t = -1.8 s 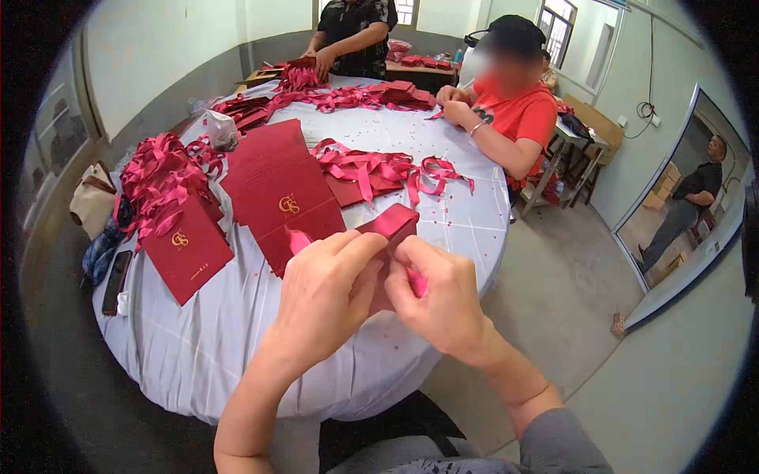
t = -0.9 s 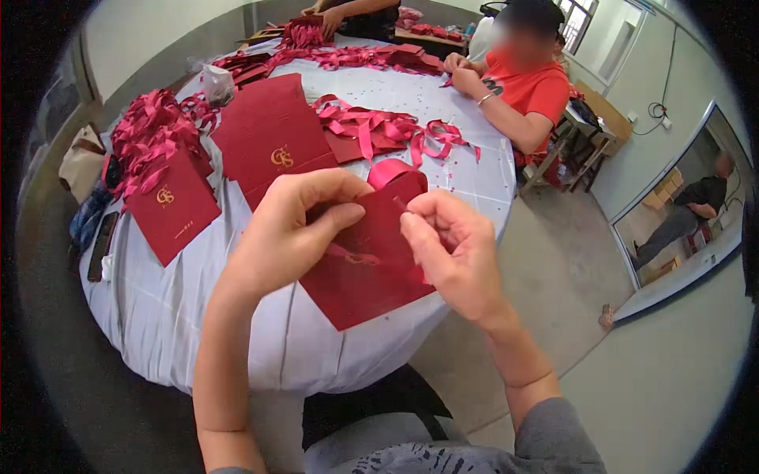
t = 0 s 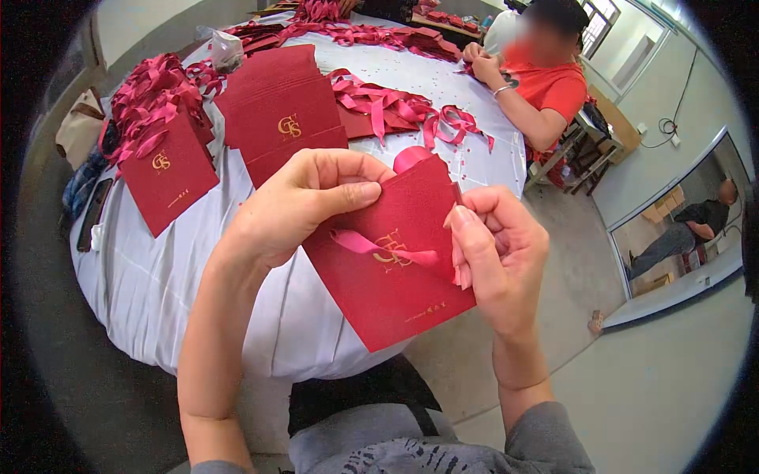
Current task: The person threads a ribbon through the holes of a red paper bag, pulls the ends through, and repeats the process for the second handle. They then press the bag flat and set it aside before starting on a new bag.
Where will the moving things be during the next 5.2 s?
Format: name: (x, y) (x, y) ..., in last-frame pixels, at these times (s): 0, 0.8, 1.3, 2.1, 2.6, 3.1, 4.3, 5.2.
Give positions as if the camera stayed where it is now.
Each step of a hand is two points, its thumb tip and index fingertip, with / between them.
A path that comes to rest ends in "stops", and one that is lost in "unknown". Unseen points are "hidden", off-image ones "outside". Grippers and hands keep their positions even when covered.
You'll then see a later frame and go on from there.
red paper gift bag: (394, 252) (384, 248) (405, 249) (419, 247) (429, 249) (427, 268) (424, 272) (442, 283)
pink satin ribbon: (409, 256) (397, 254) (471, 248) (472, 264) (485, 257) (449, 280) (448, 288) (496, 270)
left hand: (381, 190)/(394, 185) (390, 198)/(396, 192) (408, 213)/(412, 195) (416, 214)/(422, 199) (425, 211)/(433, 191) (415, 201)/(429, 193) (408, 213)/(426, 208) (451, 239)/(450, 230)
right hand: (453, 215)/(455, 220) (421, 219)/(428, 225) (436, 228)/(442, 233) (446, 233)/(452, 237) (461, 220)/(468, 221) (502, 227)/(497, 235) (474, 233)/(476, 242) (470, 247)/(477, 246)

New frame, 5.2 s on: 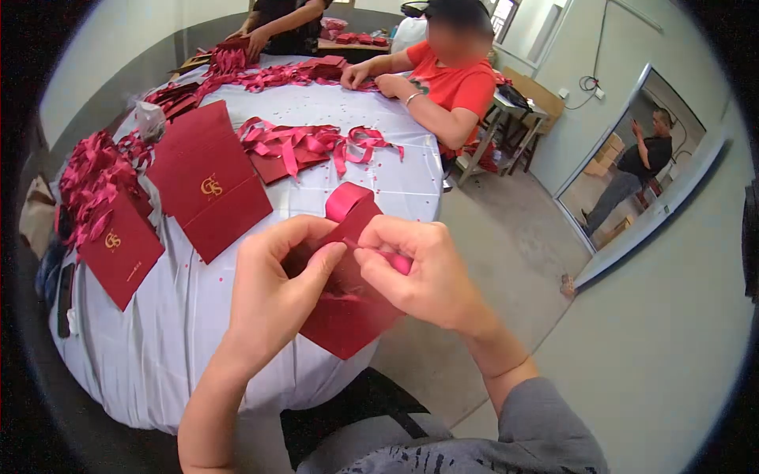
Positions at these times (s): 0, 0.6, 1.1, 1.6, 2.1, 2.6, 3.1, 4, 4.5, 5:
red paper gift bag: (346, 290) (369, 278) (321, 310) (311, 298) (297, 269) (294, 280) (307, 304) (305, 293) (308, 285) (324, 281)
pink satin ribbon: (394, 268) (382, 302) (331, 319) (346, 293) (344, 284) (328, 286) (341, 305) (323, 186) (307, 230) (311, 227)
left hand: (342, 251)/(343, 244) (352, 253)/(364, 226) (311, 281)/(324, 258) (306, 277)/(313, 254) (309, 281)/(310, 262) (291, 269)/(279, 233) (304, 283)/(292, 254) (300, 278)/(294, 264) (307, 283)/(294, 269) (320, 291)/(304, 292)
right hand: (363, 254)/(372, 252) (360, 243)/(360, 239) (333, 271)/(343, 259) (354, 227)/(345, 227) (264, 186)/(269, 181) (287, 216)/(299, 214) (324, 253)/(330, 244) (343, 115)/(330, 126) (320, 207)/(310, 230) (307, 186)/(308, 206)

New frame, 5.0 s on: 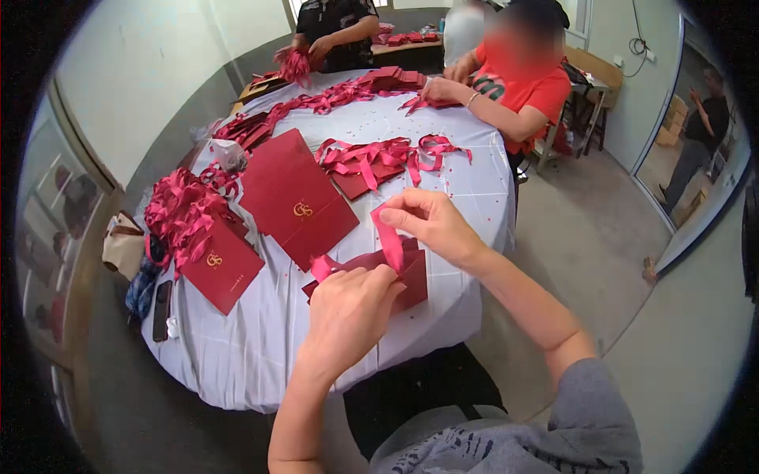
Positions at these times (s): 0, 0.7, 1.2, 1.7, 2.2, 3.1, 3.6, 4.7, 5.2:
red paper gift bag: (401, 282) (405, 283) (408, 283) (400, 282) (402, 284) (380, 296) (348, 304) (358, 318) (354, 323)
pink satin ribbon: (389, 241) (392, 252) (386, 245) (386, 234) (391, 225) (373, 228) (342, 275) (343, 284) (347, 281)
left hand: (398, 289)/(385, 291) (398, 286)/(389, 282) (397, 284)/(386, 283) (397, 281)/(384, 284) (396, 281)/(385, 286) (354, 289)/(367, 257) (281, 282)/(299, 304) (288, 255)/(288, 249) (294, 256)/(285, 255)
right hand: (381, 210)/(385, 224) (406, 224)/(405, 258) (405, 212)/(383, 245) (369, 224)/(360, 226) (386, 177)/(371, 189) (371, 235)/(371, 242) (337, 231)/(341, 248) (340, 256)/(349, 265) (338, 266)/(346, 268)

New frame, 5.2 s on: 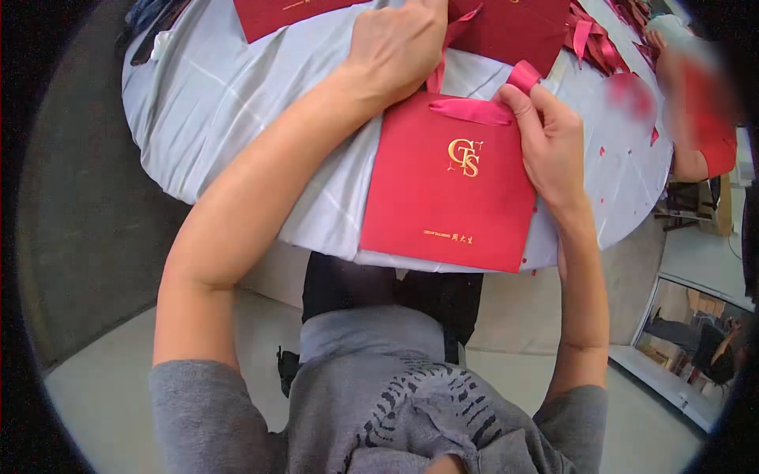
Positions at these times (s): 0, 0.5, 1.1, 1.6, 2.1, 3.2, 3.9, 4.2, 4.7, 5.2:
red paper gift bag: (452, 181) (455, 179) (369, 94) outside stops
pink satin ribbon: (470, 111) (463, 108) (406, 0) outside stops
red paper gift bag: (508, 24) (508, 24) (508, 24) (508, 24) (509, 22) (566, 92) (559, 88) (532, 70) (543, 60) (535, 82)
pink satin ribbon: hidden hidden hidden hidden hidden hidden hidden (630, 95) (700, 109) (605, 60)
left hand: (438, 21)/(425, 10) outside/(392, 38) unknown
right hand: (504, 93)/(504, 103) (508, 87)/(508, 105) outside outside (569, 35)/(570, 32) (611, 72)/(624, 74) (629, 91)/(633, 82) (606, 104)/(607, 102) unknown

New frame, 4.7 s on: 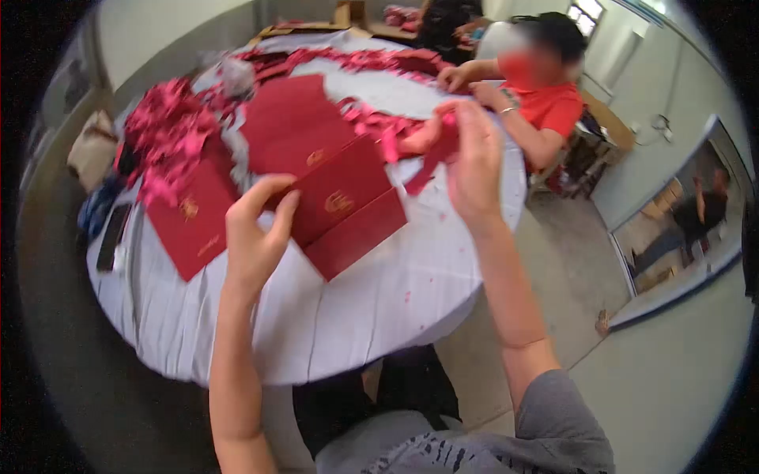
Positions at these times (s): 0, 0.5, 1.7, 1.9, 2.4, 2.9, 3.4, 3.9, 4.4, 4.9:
red paper gift bag: (344, 206) (309, 241) (323, 242) (333, 236) (436, 196) (440, 216) (395, 235) (399, 232) (394, 243) (389, 235)
pink satin ribbon: (436, 148) (359, 191) (361, 223) (363, 219) (432, 228) (450, 244) (396, 269) (380, 272) (365, 277) (376, 239)
left hand: (292, 194)/(290, 183) (297, 201)/(303, 185) (322, 215)/(323, 194) (321, 216)/(322, 196) (311, 234)/(323, 198) (299, 227)/(307, 196) (293, 219)/(291, 188) (293, 217)/(294, 191) (303, 215)/(298, 192) (325, 222)/(326, 203)
right hand: (464, 105)/(436, 113) (350, 193)/(341, 194) (342, 218)/(354, 213) (341, 217)/(354, 212) (337, 229)/(344, 223) (347, 228)/(356, 201) (323, 208)/(332, 205) (312, 216)/(311, 204) (320, 203)/(322, 195) (324, 146)/(325, 148)

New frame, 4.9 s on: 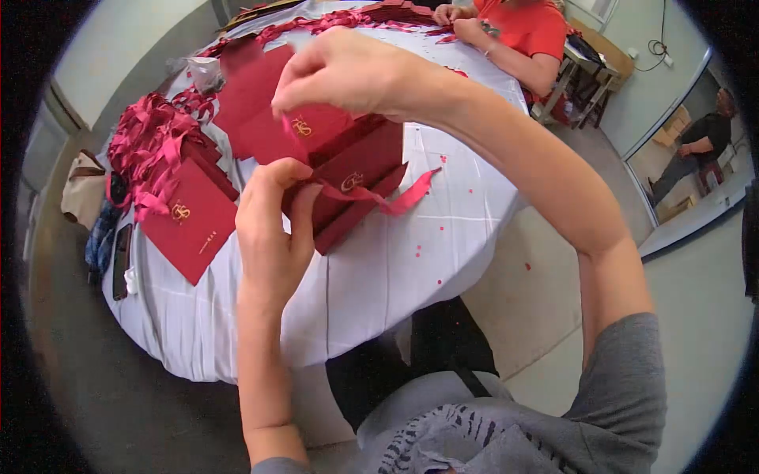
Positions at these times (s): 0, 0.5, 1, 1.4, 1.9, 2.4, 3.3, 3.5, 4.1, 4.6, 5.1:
red paper gift bag: (352, 187) (348, 186) (357, 188) (356, 183) (344, 165) (368, 173) (373, 174) (365, 173) (329, 182) (326, 189) (325, 188)
pink satin ribbon: (362, 196) (339, 192) (342, 188) (332, 184) (328, 178) (372, 205) (406, 190) (406, 184) (337, 199) (330, 194) (366, 171)
left hand: (305, 189)/(299, 169) (311, 190)/(312, 159) (308, 183)/(311, 167) (311, 179)/(308, 165) (310, 179)/(308, 167) (318, 169)/(324, 149) (341, 142)/(341, 127) (333, 143)/(330, 130) (302, 142)/(305, 134) (298, 144)/(307, 139) (294, 146)/(305, 142)
right hand: (280, 109)/(286, 112) (235, 102)/(242, 105) (231, 118)/(237, 119) (234, 101)/(238, 92) (347, 196)/(359, 176) (443, 232)/(432, 221) (496, 204)/(489, 193) (502, 191)/(499, 174) (373, 170)/(366, 169) (349, 155)/(360, 158) (344, 154)/(357, 159)

